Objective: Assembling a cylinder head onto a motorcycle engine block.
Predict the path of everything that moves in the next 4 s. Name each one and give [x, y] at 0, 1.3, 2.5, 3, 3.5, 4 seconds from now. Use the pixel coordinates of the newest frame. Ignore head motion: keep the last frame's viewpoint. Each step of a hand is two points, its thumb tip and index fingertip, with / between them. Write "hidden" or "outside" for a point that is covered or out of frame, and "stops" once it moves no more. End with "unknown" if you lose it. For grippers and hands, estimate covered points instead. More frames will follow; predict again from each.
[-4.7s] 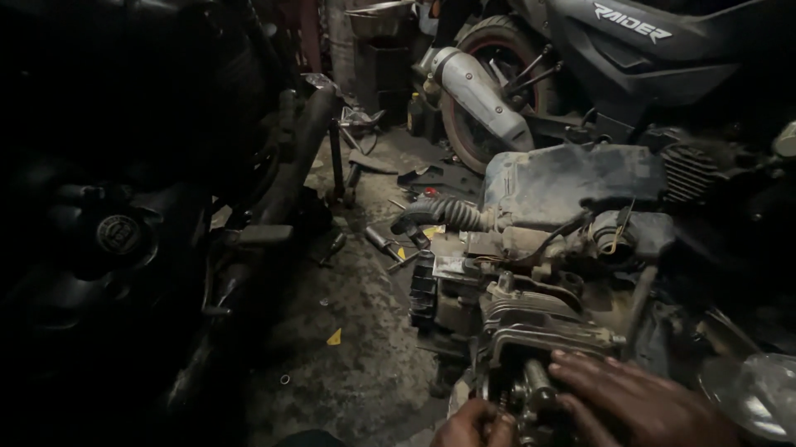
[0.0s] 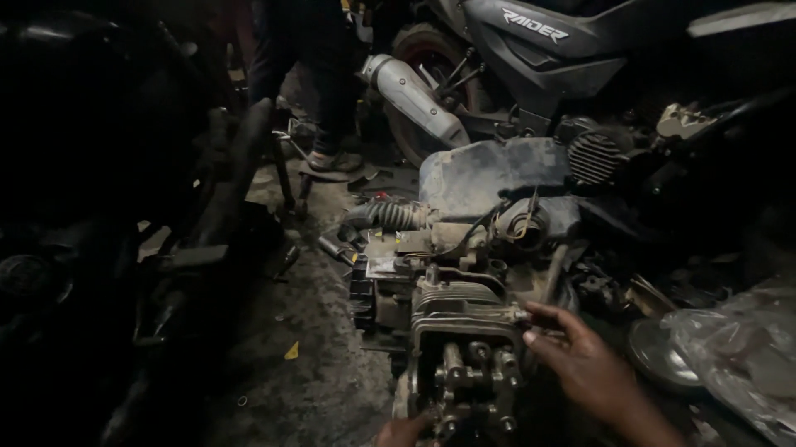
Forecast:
finned metal cylinder head with rocker arms: [466, 370] [476, 371] [447, 385] [454, 380] [458, 378] [466, 376]
left hand: [415, 439]/[420, 425] [415, 373]/[435, 364] outside/[415, 425] unknown
right hand: [531, 336]/[524, 310] [534, 394]/[532, 350] [516, 427]/[514, 379] [525, 391]/[513, 372] [514, 409]/[511, 364] [500, 427]/[498, 345]

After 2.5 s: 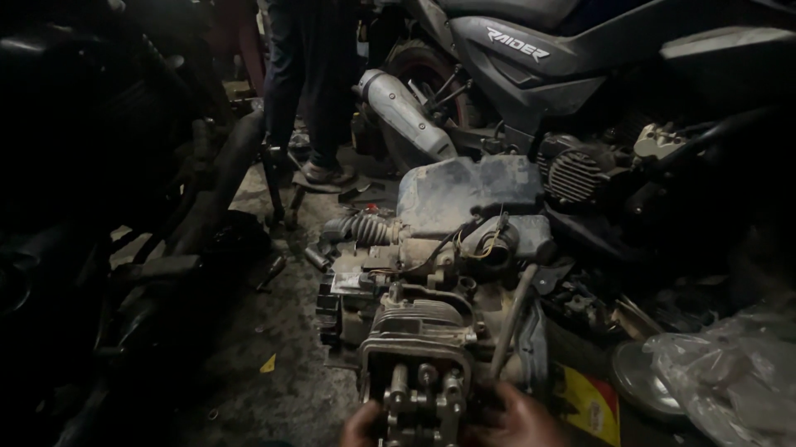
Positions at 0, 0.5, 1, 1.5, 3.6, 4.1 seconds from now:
finned metal cylinder head with rocker arms: [420, 385] [431, 382] [428, 378] [426, 371] [428, 375] [435, 365]
right hand: [484, 427]/[486, 381] [500, 394]/[491, 375] [479, 409]/[482, 365] [456, 423]/[462, 344] [474, 362]/[475, 327] [473, 341]/[475, 310]

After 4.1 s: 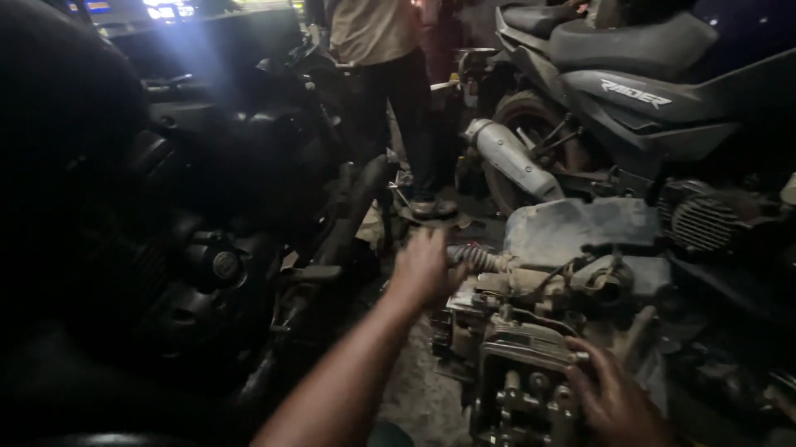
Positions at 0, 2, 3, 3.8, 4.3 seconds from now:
finned metal cylinder head with rocker arms: [532, 387] [523, 373] [534, 383] [527, 387] [524, 385]
left hand: [466, 270]/[444, 230] [572, 334]/[560, 320] [559, 331]/[550, 334] [496, 369]/[477, 333] [491, 359]/[479, 334]

